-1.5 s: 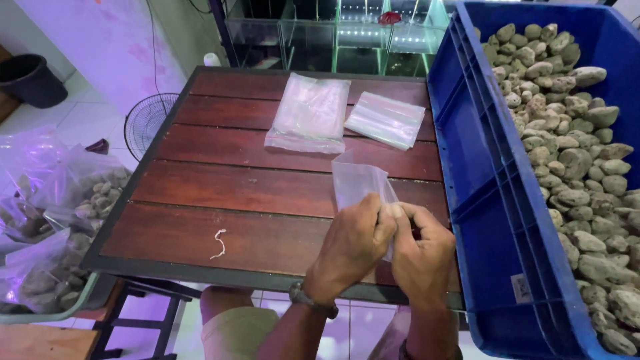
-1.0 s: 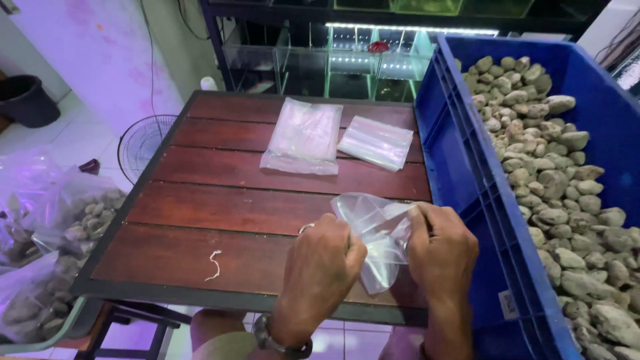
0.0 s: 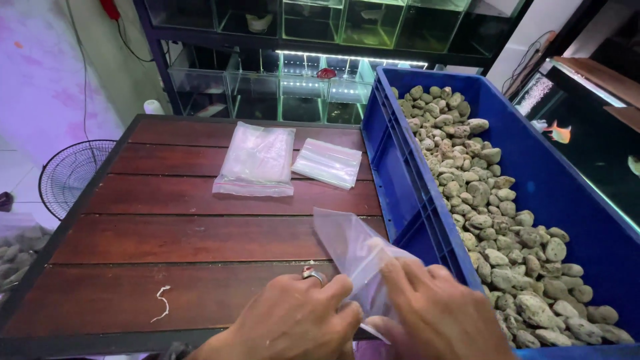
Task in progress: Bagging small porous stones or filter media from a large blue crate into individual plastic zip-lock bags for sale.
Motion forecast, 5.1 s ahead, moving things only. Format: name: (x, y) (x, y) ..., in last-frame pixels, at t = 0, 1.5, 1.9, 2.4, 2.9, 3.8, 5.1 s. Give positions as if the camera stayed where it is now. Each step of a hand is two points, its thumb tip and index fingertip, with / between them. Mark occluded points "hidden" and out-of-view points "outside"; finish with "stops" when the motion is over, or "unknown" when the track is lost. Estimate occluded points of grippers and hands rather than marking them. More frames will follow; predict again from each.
clear zip-lock bag: (357, 262) (389, 146) (395, 156) (397, 172) (395, 178) (396, 171) (370, 199)
handful of porous stones: hidden hidden hidden hidden (459, 153) (459, 105) (397, 131)
left hand: (356, 325)/(339, 323) (386, 165)/(370, 152) (392, 172)/(372, 162) (387, 192)/(375, 170) (387, 188)/(376, 174) (388, 181)/(381, 173) (374, 174)/(368, 167)
right hand: (375, 325)/(388, 265) (425, 116)/(439, 117) (424, 128)/(448, 135) (432, 160)/(435, 147) (446, 164)/(448, 154) (440, 106)/(441, 108) (372, 137)/(376, 144)

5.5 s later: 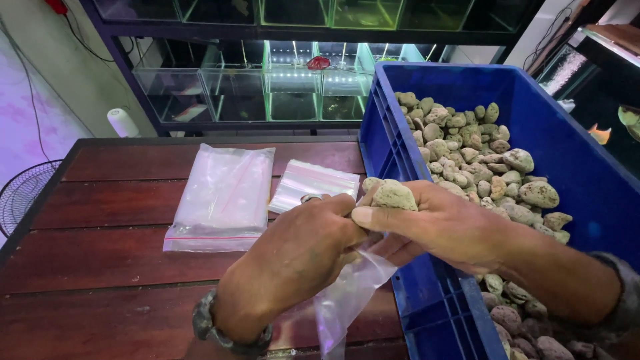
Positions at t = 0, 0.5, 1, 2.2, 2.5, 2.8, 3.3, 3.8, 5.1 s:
clear zip-lock bag: (352, 286) (355, 284) (359, 273) (385, 259) (370, 255) (368, 254) stops
handful of porous stones: (390, 196) (373, 235) (340, 287) hidden hidden hidden hidden hidden hidden
handful of porous stones: hidden hidden hidden hidden hidden (442, 134) (459, 134) (406, 129) hidden
left hand: (357, 251)/(354, 255) (352, 255)/(351, 261) (348, 251)/(338, 260) (376, 254)/(378, 251) (358, 239)/(363, 235) (349, 238)/(352, 239) (353, 239)/(349, 251) (354, 237)/(351, 244) (333, 262)/(341, 264)
right hand: (356, 217)/(355, 227) (382, 250)/(366, 245) (381, 224)/(372, 198) (400, 125)/(414, 105) (414, 123)/(424, 138) (425, 131)/(439, 140) (455, 110)/(464, 117) (405, 82)/(402, 90) (414, 71)/(415, 78)

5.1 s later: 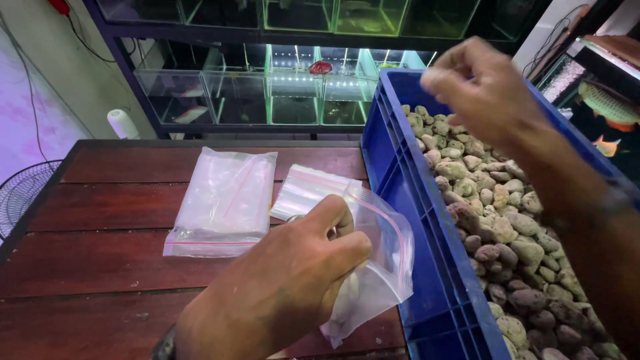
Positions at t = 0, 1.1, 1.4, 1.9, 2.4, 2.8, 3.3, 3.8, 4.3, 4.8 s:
clear zip-lock bag: (374, 264) (388, 269) (394, 265) (397, 264) (399, 263) (399, 264) (396, 270) (398, 263) stops
handful of porous stones: hidden hidden hidden (441, 157) (439, 147) (449, 116) (405, 181) (402, 176) (396, 232) hidden
left hand: (341, 268)/(350, 270) (362, 275)/(363, 274) (350, 267)/(369, 270) (362, 270)/(362, 276) (354, 271)/(367, 274) (354, 266)/(371, 269) (368, 269)/(372, 261) (370, 281)/(375, 261) (372, 277)/(392, 256) (368, 278)/(373, 267)
right hand: (425, 75)/(425, 82) (407, 130)/(406, 143) (410, 131)/(428, 152) (425, 165)/(438, 158) (429, 156)/(439, 146) (452, 92)/(440, 90) (393, 172)/(390, 157) (395, 170)/(384, 169) (418, 175)/(409, 197) (431, 187)/(418, 177)

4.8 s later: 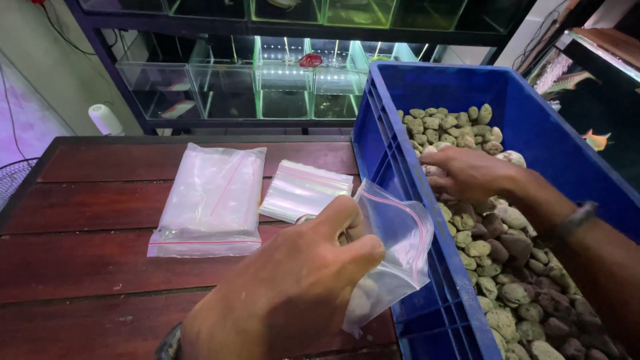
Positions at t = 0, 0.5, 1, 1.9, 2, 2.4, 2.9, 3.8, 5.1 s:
clear zip-lock bag: (390, 258) (389, 257) (381, 267) (288, 355) outside outside outside outside outside
small handful of porous stones: (434, 168) (451, 145) hidden hidden hidden hidden hidden hidden hidden
left hand: (358, 279)/(362, 268) (361, 280)/(357, 268) (368, 295)/(370, 265) (203, 357)/(198, 350) outside outside/(191, 324) (237, 340)/(250, 331) (240, 347)/(249, 341) outside
right hand: (421, 184)/(409, 173) (438, 154)/(432, 152) (403, 275)/(389, 256) (374, 324)/(382, 317) outside outside (324, 334)/(327, 316) (351, 320)/(336, 334) outside

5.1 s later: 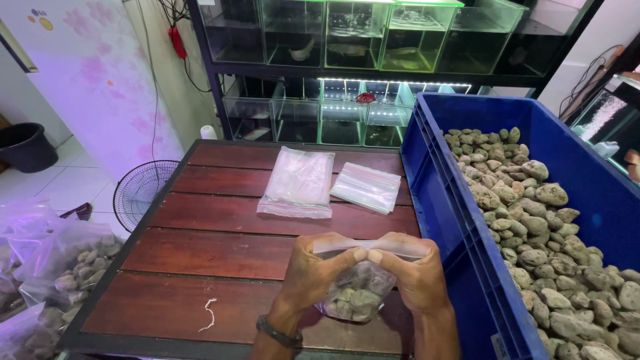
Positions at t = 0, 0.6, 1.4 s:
clear zip-lock bag: (355, 282) (356, 272) (352, 269)
left hand: (362, 252)/(361, 253) (325, 238)/(335, 245) (324, 241)/(329, 235)
right hand: (370, 255)/(369, 255) (414, 244)/(414, 248) (369, 244)/(363, 238)

